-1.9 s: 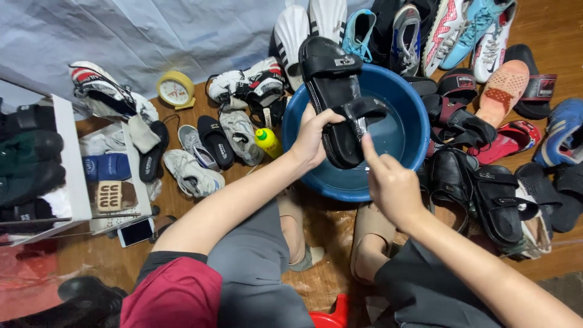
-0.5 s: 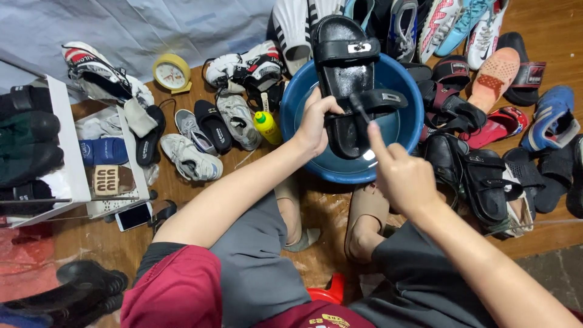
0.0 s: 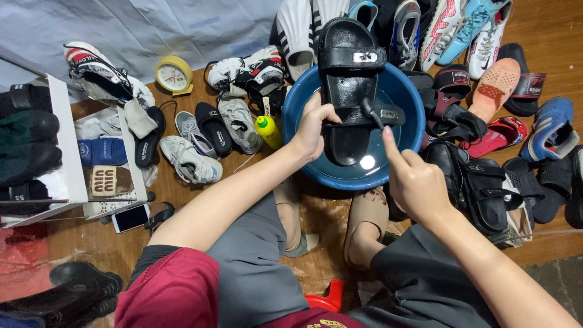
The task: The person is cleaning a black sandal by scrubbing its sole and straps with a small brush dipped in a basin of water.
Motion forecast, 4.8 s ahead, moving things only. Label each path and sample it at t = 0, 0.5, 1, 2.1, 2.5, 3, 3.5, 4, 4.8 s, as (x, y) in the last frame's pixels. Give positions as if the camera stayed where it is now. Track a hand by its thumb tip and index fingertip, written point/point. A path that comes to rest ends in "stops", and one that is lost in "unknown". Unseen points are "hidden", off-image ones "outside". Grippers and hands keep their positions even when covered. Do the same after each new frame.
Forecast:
black two-strap sandal with silver buckles: (348, 91) (343, 100) (343, 97) (341, 100) (343, 102) (338, 96) (340, 96) (370, 113) (348, 95)
small black brush: (378, 120) (388, 133) (393, 136) (376, 148) (377, 140) (386, 141) (419, 126) (404, 92) (391, 134)
left hand: (336, 117)/(341, 90) (336, 123)/(341, 91) (320, 119)/(340, 87) (314, 114)/(335, 93) (315, 115)/(340, 86) (310, 110)/(332, 85) (312, 107)/(336, 84) (329, 85)/(358, 94) (331, 92)/(340, 91)
right hand: (397, 161)/(381, 128) (436, 165)/(403, 134) (435, 167)/(410, 140) (428, 171)/(390, 147) (426, 167)/(390, 143) (438, 173)/(401, 143) (429, 158)/(419, 125) (378, 126)/(390, 118) (423, 158)/(404, 135)

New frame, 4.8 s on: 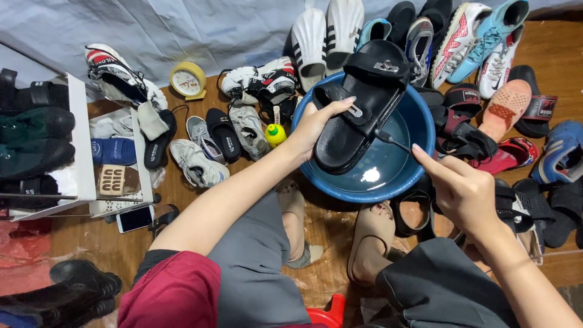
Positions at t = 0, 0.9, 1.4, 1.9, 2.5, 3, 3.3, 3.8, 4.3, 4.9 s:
black two-strap sandal with silver buckles: (362, 107) (359, 109) (366, 121) (370, 127) (362, 117) (366, 119) (365, 118) (366, 116) (362, 114) (349, 118)
small black brush: (403, 147) (392, 148) (383, 150) (384, 154) (385, 152) (399, 131) (402, 123) (403, 125) (381, 135) (411, 126)
left hand: (346, 103)/(354, 103) (349, 110)/(351, 101) (359, 120)/(359, 115) (361, 130)/(367, 116) (346, 108)/(352, 117) (345, 111)/(353, 109) (343, 109)/(352, 107) (343, 110)/(351, 106) (340, 108)/(346, 106) (334, 105)/(339, 109)
right hand: (435, 172)/(417, 149) (434, 175)/(408, 149) (422, 165)/(394, 145) (432, 177)/(399, 152) (420, 178)/(399, 154) (424, 158)/(403, 135) (427, 151)/(408, 130) (424, 156)/(404, 133) (413, 161)/(392, 140) (422, 155)/(416, 130)

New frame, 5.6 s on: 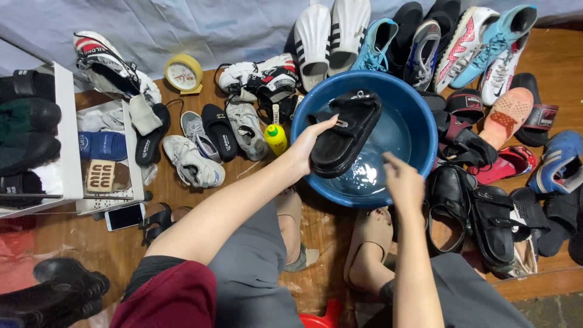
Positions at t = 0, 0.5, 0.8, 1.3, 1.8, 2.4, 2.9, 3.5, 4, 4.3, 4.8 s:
black two-strap sandal with silver buckles: (345, 133) (358, 139) (359, 135) (368, 137) (363, 163) (357, 167) (358, 163) (369, 157) (364, 155) (369, 148) (358, 140)
small black brush: (383, 159) (404, 137) (396, 142) (439, 133) (414, 168) (424, 170) (410, 166) (395, 166) (397, 169) (385, 177) (400, 178)
left hand: (338, 116)/(343, 124) (347, 126)/(349, 130) (347, 123)/(351, 126) (356, 121)/(364, 127) (354, 149)/(360, 153) (347, 152)/(358, 158) (347, 148)/(361, 151) (361, 142)/(365, 152) (359, 141)/(365, 151) (364, 132)/(365, 140) (353, 126)/(351, 133)
right hand: (390, 171)/(384, 160) (412, 176)/(411, 145) (406, 181)/(401, 148) (474, 142)/(473, 133) (447, 168)/(434, 158) (458, 174)/(451, 168) (444, 172)/(430, 162) (425, 170)/(415, 163) (429, 171)/(422, 167) (427, 176)/(405, 170) (442, 184)/(425, 175)

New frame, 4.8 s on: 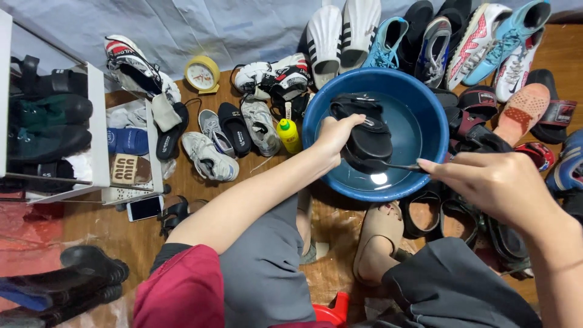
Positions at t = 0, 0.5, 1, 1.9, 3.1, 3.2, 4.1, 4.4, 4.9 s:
black two-strap sandal with silver buckles: (364, 132) (368, 132) (375, 133) (381, 134) (381, 114) (377, 111) (381, 118) (362, 111) (372, 119)
small black brush: (404, 167) (391, 186) (387, 187) (380, 168) (381, 149) (380, 150) (383, 149) (389, 168) (399, 170)
left hand: (359, 118)/(358, 126) (367, 121)/(346, 122) (379, 126)/(355, 123) (382, 124)/(347, 124) (378, 107)/(360, 112) (374, 106)/(356, 108) (375, 108)/(357, 112) (360, 102)/(342, 106) (367, 111)/(350, 110)
right hand: (445, 172)/(428, 163) (432, 221)/(415, 184) (408, 223)/(405, 192) (390, 181)/(391, 188) (399, 168)/(388, 149) (400, 172)/(388, 152) (403, 175)/(389, 157) (419, 197)/(404, 173) (424, 199)/(416, 169)

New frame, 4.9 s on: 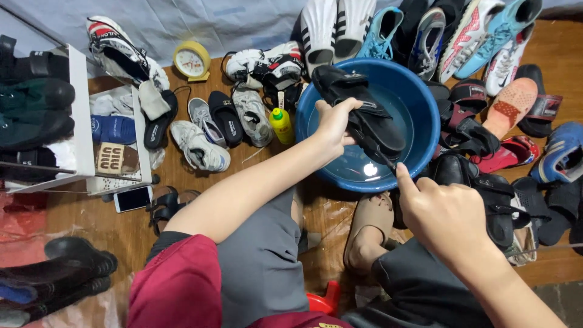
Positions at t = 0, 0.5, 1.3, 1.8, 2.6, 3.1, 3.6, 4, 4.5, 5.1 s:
black two-strap sandal with silver buckles: (362, 112) (354, 109) (377, 118) (384, 128) (367, 127) (362, 129) (360, 132) (358, 132) (349, 141) (326, 140)
small black brush: (389, 161) (393, 161) (408, 171) (418, 151) (440, 121) (444, 126) (413, 137) (431, 130) (444, 112) (371, 154)
left hand: (357, 105)/(339, 104) (346, 100)/(329, 99) (360, 102)/(369, 109) (364, 114)/(373, 121) (352, 115)/(348, 125) (344, 120)/(341, 128) (341, 124)/(341, 133) (335, 123)/(335, 132) (325, 135)/(333, 131) (327, 138)/(325, 126)
right hand: (413, 189)/(405, 160) (417, 190)/(413, 164) (441, 177)/(441, 173) (452, 162)/(442, 153) (463, 143)/(460, 125) (462, 148)/(459, 127) (439, 155)/(432, 139) (453, 152)/(449, 134) (457, 139)/(459, 120) (385, 164)/(381, 163)

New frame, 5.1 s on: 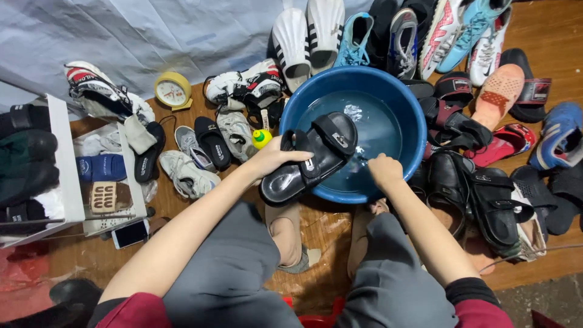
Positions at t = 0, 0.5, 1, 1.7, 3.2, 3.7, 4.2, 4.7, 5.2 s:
black two-strap sandal with silver buckles: (310, 158) (335, 135) (340, 168) (344, 170) (329, 161) (338, 161) (356, 179) (364, 185) (362, 183)
small black brush: (365, 159) (385, 150) (373, 165) (370, 146) (347, 191) (352, 185) (373, 208) (376, 209) (352, 225)
left hand: (309, 157)/(309, 143) (336, 137)/(329, 128) (331, 167)/(328, 166) (334, 166)/(341, 167) (318, 156)/(330, 163) (325, 153)/(335, 153) (341, 170)/(348, 176) (349, 177)/(357, 178) (347, 173)/(355, 180)
right hand: (380, 169)/(376, 167) (396, 163)/(392, 152) (410, 188)/(382, 172) (413, 166)/(378, 152) (395, 201)/(353, 192) (406, 199)/(361, 188) (420, 206)/(395, 203) (419, 203)/(396, 204) (396, 222)/(367, 216)

